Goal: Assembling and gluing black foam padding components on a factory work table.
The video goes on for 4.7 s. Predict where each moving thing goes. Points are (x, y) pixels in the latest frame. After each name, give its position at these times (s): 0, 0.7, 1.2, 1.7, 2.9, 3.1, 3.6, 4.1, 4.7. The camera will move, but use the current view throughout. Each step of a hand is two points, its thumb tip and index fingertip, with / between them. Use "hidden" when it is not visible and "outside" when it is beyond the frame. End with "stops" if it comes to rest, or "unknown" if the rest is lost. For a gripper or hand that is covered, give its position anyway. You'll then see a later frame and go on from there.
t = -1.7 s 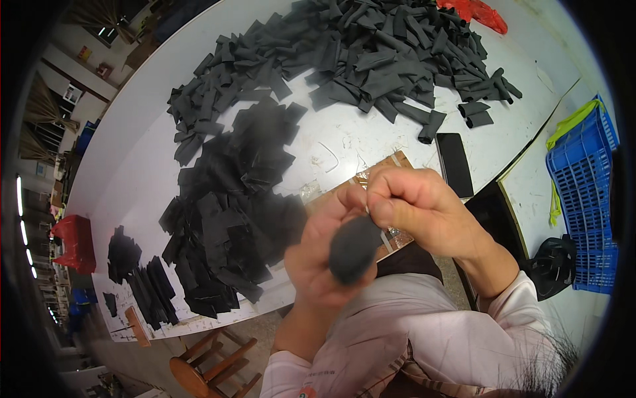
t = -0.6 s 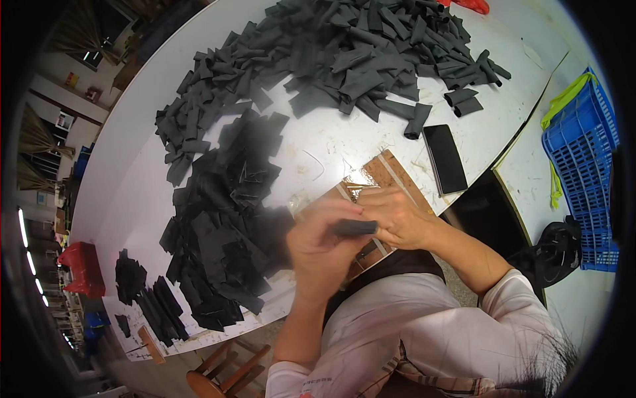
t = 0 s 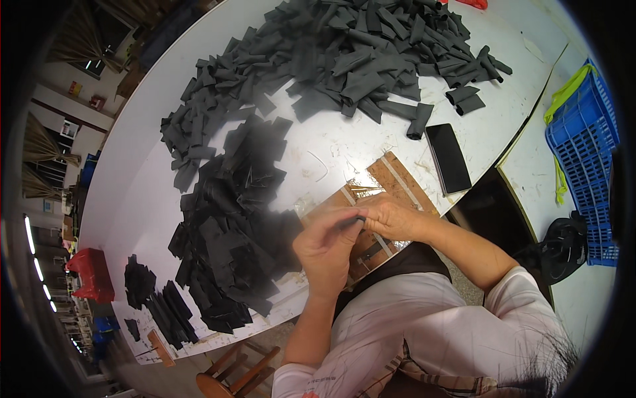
black fabric sleeve: (350, 222) (351, 220) (335, 232) (360, 81) hidden hidden hidden hidden hidden
black fabric sleeve: hidden hidden hidden hidden (325, 278) (328, 280) (332, 282) (319, 278) (318, 263)
left hand: (356, 226)/(351, 208) (347, 225)/(332, 216) (306, 241)/(307, 231) (322, 249)/(312, 240) (289, 278)/(300, 271) (300, 283)/(303, 275) (311, 289)/(310, 283) (309, 279)/(311, 277) (320, 267)/(317, 262)
right hand: (355, 226)/(349, 218) (355, 225)/(355, 220) (354, 234)/(364, 226) (358, 147)/(369, 156) (324, 270)/(326, 270) (325, 271)/(329, 272) (326, 278)/(332, 277) (314, 276)/(314, 267) (323, 264)/(319, 257)

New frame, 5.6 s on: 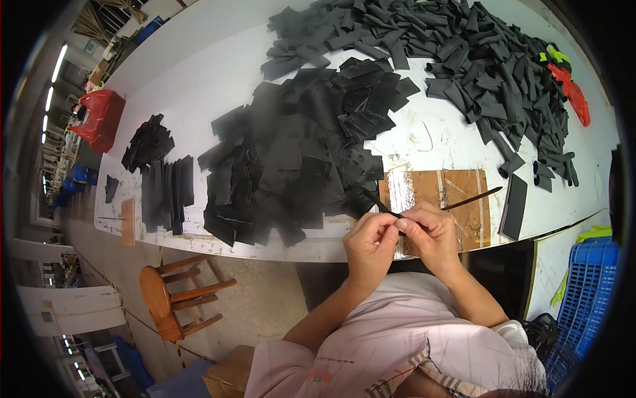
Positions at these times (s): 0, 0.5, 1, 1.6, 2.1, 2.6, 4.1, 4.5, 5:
black fabric sleeve: (386, 211) (389, 210) (410, 239) (470, 231) (456, 189) (439, 194) (464, 197) (452, 196) (466, 207)
left hand: (395, 225)/(392, 222) (386, 230)/(383, 214) (400, 253)/(407, 221) (464, 216)/(469, 207) (452, 179)/(468, 159) (427, 187)/(440, 172) (477, 205)/(475, 195) (468, 186)/(470, 186) (476, 209)/(476, 207)
right hand: (400, 226)/(401, 221) (398, 228)/(398, 228) (416, 234)/(417, 243) (487, 217)/(487, 219) (485, 173)/(482, 191) (455, 190)/(456, 202) (454, 210)/(452, 204) (455, 213)/(459, 206) (454, 217)/(456, 209)

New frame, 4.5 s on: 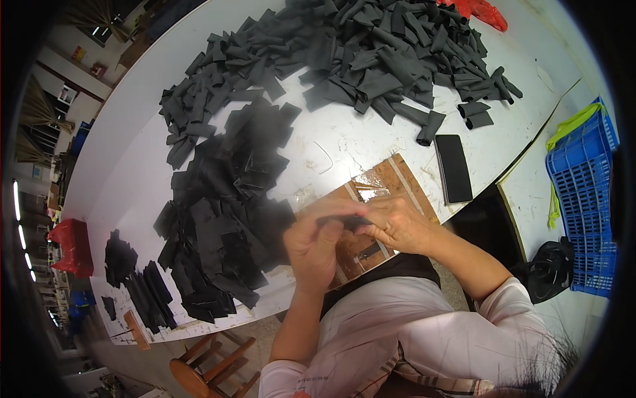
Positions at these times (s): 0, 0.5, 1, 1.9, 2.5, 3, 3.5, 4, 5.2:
black fabric sleeve: (345, 222) (372, 220) (354, 216) (339, 120) (339, 120) (339, 120) (339, 120) (333, 106) (338, 102)
bunch of flat black fabric pieces: hidden hidden hidden (240, 159) (254, 160) (284, 184) (300, 215) (304, 224) (304, 224)
bunch of flat black fabric pieces: hidden hidden hidden (270, 122) (270, 122) (270, 122) (270, 122) (272, 130) (277, 198)
left hand: (335, 221)/(348, 212) (376, 223)/(377, 219) (331, 225)/(320, 209) (277, 172)/(240, 141) (249, 137)/(243, 131) (280, 185)/(279, 179) (296, 197)/(277, 177) (271, 132)/(267, 127) (230, 243)/(227, 228)
right hand: (363, 230)/(366, 221) (369, 230)/(368, 222) (365, 233)/(373, 225) (369, 144)/(385, 129) (367, 149)/(374, 146) (367, 147)/(374, 149) (365, 155)/(371, 148) (343, 111)/(337, 97) (337, 266)/(332, 261)

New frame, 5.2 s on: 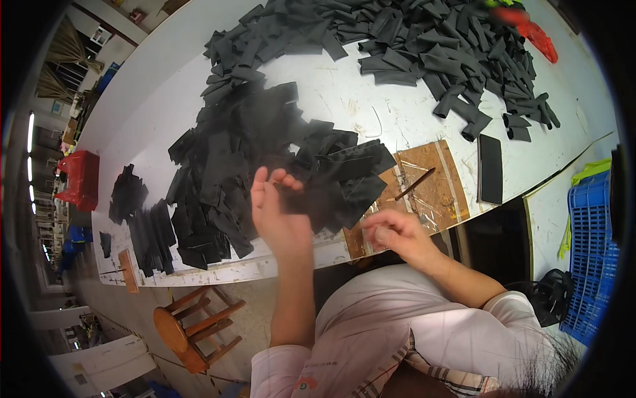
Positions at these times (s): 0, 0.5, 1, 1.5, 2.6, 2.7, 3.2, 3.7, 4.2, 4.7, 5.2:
black fabric sleeve: hidden (363, 210) (355, 206) (359, 209) (357, 219) (357, 225) (365, 231) (405, 235) (402, 183) (371, 172) (405, 182)
left hand: (265, 185)/(265, 170) (344, 221)/(343, 208) (334, 219)/(334, 211) (344, 220)/(347, 217) (349, 224)/(340, 211) (349, 232)/(344, 213) (358, 237)/(355, 217) (395, 220)/(394, 213) (383, 179)/(396, 165) (381, 181)/(384, 171) (419, 185)/(418, 176)
right hand: (373, 231)/(368, 226) (363, 217)/(361, 214) (374, 218)/(372, 207) (379, 226)/(374, 209) (368, 224)/(365, 215) (366, 221)/(366, 218) (372, 223)/(375, 231) (412, 222)/(416, 225) (412, 172)/(416, 189) (409, 197)/(420, 182) (406, 199)/(408, 196)

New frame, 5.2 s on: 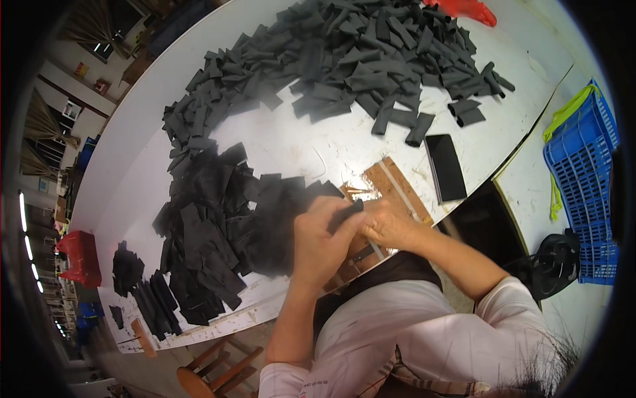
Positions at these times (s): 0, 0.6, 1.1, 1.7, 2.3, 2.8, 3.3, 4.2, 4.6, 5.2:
black fabric sleeve: (346, 214) (320, 215) hidden hidden hidden hidden hidden hidden hidden hidden
black fabric sleeve: hidden hidden hidden (288, 266) (306, 278) (295, 265) (296, 264) (335, 255) (341, 253) (347, 252)
left hand: (355, 214)/(353, 207) (296, 210)/(288, 196) (266, 215)/(263, 211) (262, 273)/(264, 253) (286, 285)/(285, 275) (289, 266)/(285, 264) (296, 274)/(285, 258) (323, 274)/(312, 268) (325, 279)/(313, 232) (327, 254)/(314, 231)
right hand: (354, 228)/(357, 223) (349, 207)/(362, 208) (341, 258)/(346, 255) (295, 260)/(300, 258) (307, 273)/(310, 262) (303, 270)/(299, 262) (302, 272)/(302, 279) (342, 270)/(340, 264) (352, 257)/(358, 249) (356, 236)/(362, 233)

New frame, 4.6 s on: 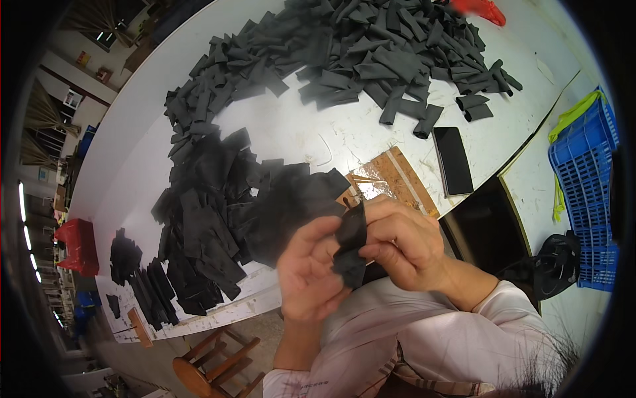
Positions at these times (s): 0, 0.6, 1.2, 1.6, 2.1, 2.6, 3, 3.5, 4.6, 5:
black fabric sleeve: (351, 244) (356, 242) (319, 197) (344, 213) (347, 214) (330, 215) (359, 212) (348, 210) hidden hidden
black fabric sleeve: hidden hidden hidden hidden hidden hidden hidden hidden (296, 244) (283, 247)
left hand: (334, 270)/(322, 220) (336, 244)/(323, 219) (307, 197)/(319, 169) (328, 214)/(335, 185) (338, 218)/(340, 193) (328, 217)/(328, 209) (364, 215)/(359, 199) (318, 213)/(320, 198) (258, 236)/(255, 229) (267, 255)/(258, 248)
right hand: (362, 248)/(370, 239) (367, 225)/(372, 223) (335, 190)/(345, 203) (351, 197)/(356, 208) (350, 202)/(355, 212) (360, 209)/(355, 194) (365, 215)/(366, 210) (365, 213)/(370, 204) (321, 246)/(325, 240) (287, 250)/(288, 241)

